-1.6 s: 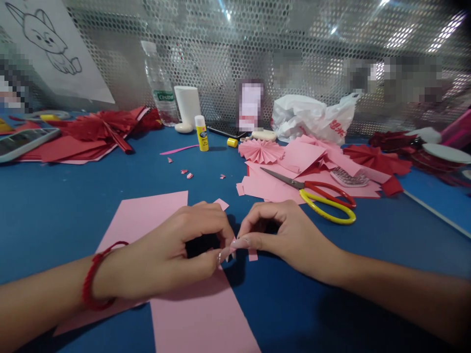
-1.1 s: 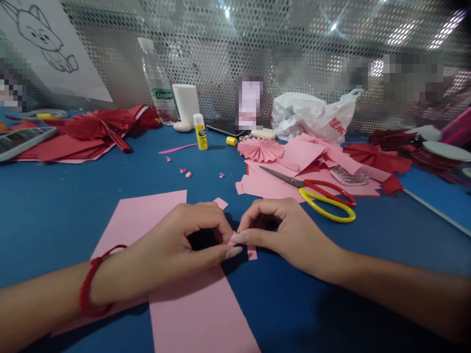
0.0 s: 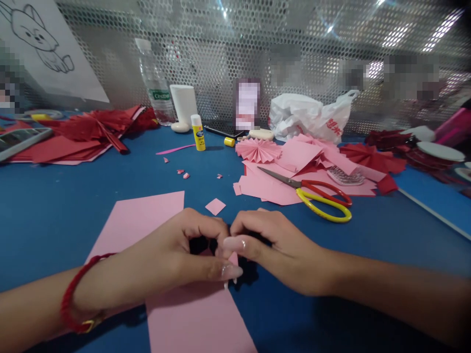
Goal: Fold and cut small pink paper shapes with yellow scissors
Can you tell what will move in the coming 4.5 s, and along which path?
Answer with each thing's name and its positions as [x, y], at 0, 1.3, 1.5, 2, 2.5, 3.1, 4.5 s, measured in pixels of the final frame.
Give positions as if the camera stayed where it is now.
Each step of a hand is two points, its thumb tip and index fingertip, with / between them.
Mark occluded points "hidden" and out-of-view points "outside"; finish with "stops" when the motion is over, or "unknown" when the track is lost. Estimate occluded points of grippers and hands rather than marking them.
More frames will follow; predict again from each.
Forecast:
small folded pink paper: [233, 259] [236, 274] [233, 270] [233, 263] [231, 250] [238, 242] [222, 263]
left hand: [241, 268]/[227, 279] [240, 295]/[225, 287] [247, 288]/[229, 292] [246, 275]/[228, 284] [242, 256]/[223, 271] [232, 243]/[224, 257] [232, 277]/[211, 279]
right hand: [221, 245]/[238, 257] [225, 262]/[252, 273] [226, 259]/[249, 273] [224, 250]/[247, 269] [231, 241]/[243, 255] [242, 223]/[251, 249] [246, 261]/[232, 262]

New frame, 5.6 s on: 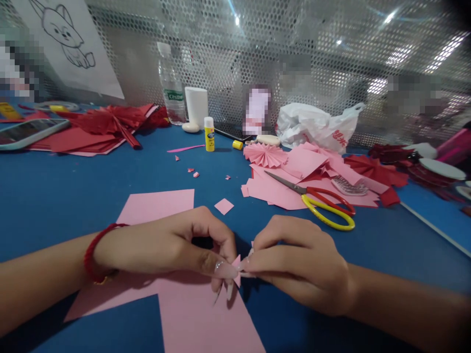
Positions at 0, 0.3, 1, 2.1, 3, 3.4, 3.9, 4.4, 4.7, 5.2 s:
small folded pink paper: [236, 270] [239, 262] [238, 255] [240, 249] [239, 251] [240, 252] [242, 263] [243, 265] [245, 269] [245, 260]
left hand: [238, 272]/[227, 286] [240, 262]/[235, 289] [233, 255]/[230, 278] [239, 252]/[236, 275] [246, 270]/[237, 274] [252, 267]/[239, 279] [255, 281]/[241, 291] [257, 276]/[232, 284] [258, 279]/[237, 288] [254, 267]/[241, 287]
right hand: [252, 268]/[242, 272] [253, 258]/[245, 262] [251, 251]/[245, 257] [240, 247]/[244, 251] [234, 253]/[248, 250] [236, 241]/[245, 246] [234, 255]/[246, 271] [239, 254]/[250, 270] [239, 258]/[252, 275] [242, 253]/[252, 266]

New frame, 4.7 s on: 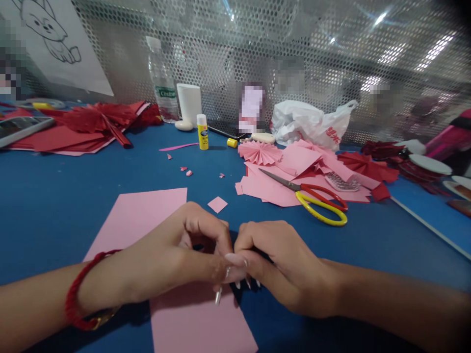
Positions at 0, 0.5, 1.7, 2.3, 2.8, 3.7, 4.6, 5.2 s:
small folded pink paper: [235, 267] [237, 258] [238, 246] [230, 229] [219, 215] [199, 208] [233, 235] [233, 236]
scissors with yellow and red handles: [300, 187] [300, 187] [300, 187] [299, 188] [304, 173] hidden [274, 285] [276, 286]
left hand: [249, 277]/[227, 286] [246, 265]/[232, 284] [246, 263]/[228, 271] [245, 238]/[226, 258] [234, 225]/[223, 244] [192, 220]/[203, 255] [232, 250]/[245, 290] [235, 252]/[243, 285]
right hand: [230, 256]/[244, 272] [233, 251]/[244, 263] [233, 231]/[246, 247] [303, 198]/[301, 183] [301, 180]/[305, 166] unknown

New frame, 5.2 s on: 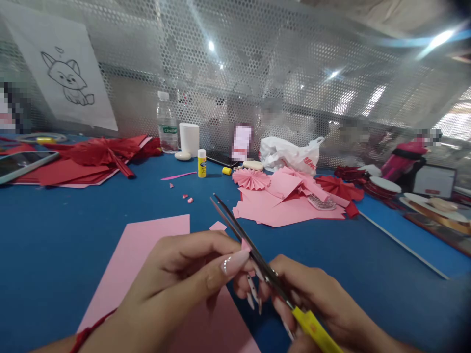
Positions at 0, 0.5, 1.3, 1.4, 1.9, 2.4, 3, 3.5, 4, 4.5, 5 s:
small folded pink paper: [245, 246] [247, 253] [244, 244] [242, 240] [255, 262] [267, 295] [264, 300] [262, 295] [261, 301] [252, 285] [237, 263]
scissors with yellow and red handles: [275, 280] [278, 281] [282, 273] [284, 272] [305, 240] [293, 248] [289, 250] [294, 246] [291, 258] [297, 252] [312, 280]
left hand: [248, 256]/[255, 278] [246, 258]/[248, 283] [241, 248]/[243, 272] [241, 246]/[242, 269] [252, 259]/[249, 291] [265, 291]/[258, 327] [264, 293]/[257, 328] [249, 300]/[250, 328] [262, 307]/[247, 334] [253, 293]/[243, 326] [234, 272]/[224, 291]
right hand: [267, 351]/[267, 317] [273, 326]/[266, 312] outside/[286, 314] outside/[286, 310] [280, 278]/[278, 263] [267, 322]/[269, 270] [264, 319]/[268, 272] [265, 312]/[270, 266] [265, 310]/[270, 278] [279, 294]/[271, 267] [294, 279]/[273, 300]

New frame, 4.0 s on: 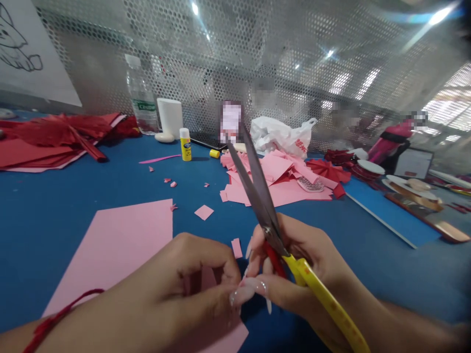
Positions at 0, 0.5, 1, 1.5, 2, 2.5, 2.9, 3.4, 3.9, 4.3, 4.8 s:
small folded pink paper: [244, 283] [232, 269] [214, 247] [221, 242] [226, 240] [225, 236] [225, 237] [225, 242] stops
scissors with yellow and red handles: [274, 239] [280, 232] [293, 261] [267, 276] [264, 272] [261, 268] [261, 269] [265, 272] [269, 272] stops
left hand: [244, 289]/[229, 316] [232, 278]/[220, 312] [208, 258]/[200, 277] [227, 251]/[228, 280] [229, 258]/[226, 284] [232, 249]/[232, 277] [231, 254]/[231, 282] [225, 262]/[231, 282] [224, 259]/[227, 279] [228, 255]/[234, 282] [223, 253]/[233, 269]
right hand: [247, 292]/[253, 260] [260, 277]/[254, 249] [276, 263]/[256, 282] [249, 271]/[265, 304] unknown

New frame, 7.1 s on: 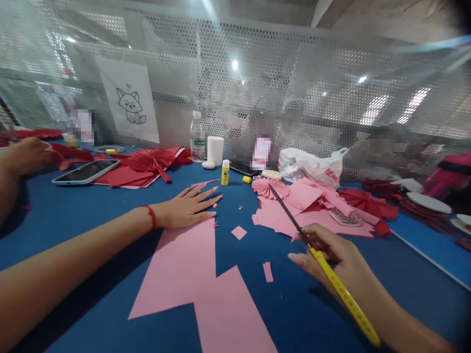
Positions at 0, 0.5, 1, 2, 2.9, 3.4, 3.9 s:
small folded pink paper: hidden hidden hidden hidden hidden [239, 241] [224, 247]
scissors with yellow and red handles: [305, 239] [302, 247] [298, 244] [295, 239] [302, 219] stops
left hand: [214, 213]/[222, 198] [208, 224]/[219, 206] [205, 222]/[220, 210] [210, 203]/[214, 194] [251, 237]/[249, 239] [236, 231]/[248, 234] [229, 240]/[235, 235]
right hand: [285, 251]/[295, 246] [281, 255]/[292, 252] [281, 253]/[289, 249] [280, 253]/[292, 249] [265, 217]/[266, 230] [244, 234]/[244, 241] [246, 237]/[246, 239]

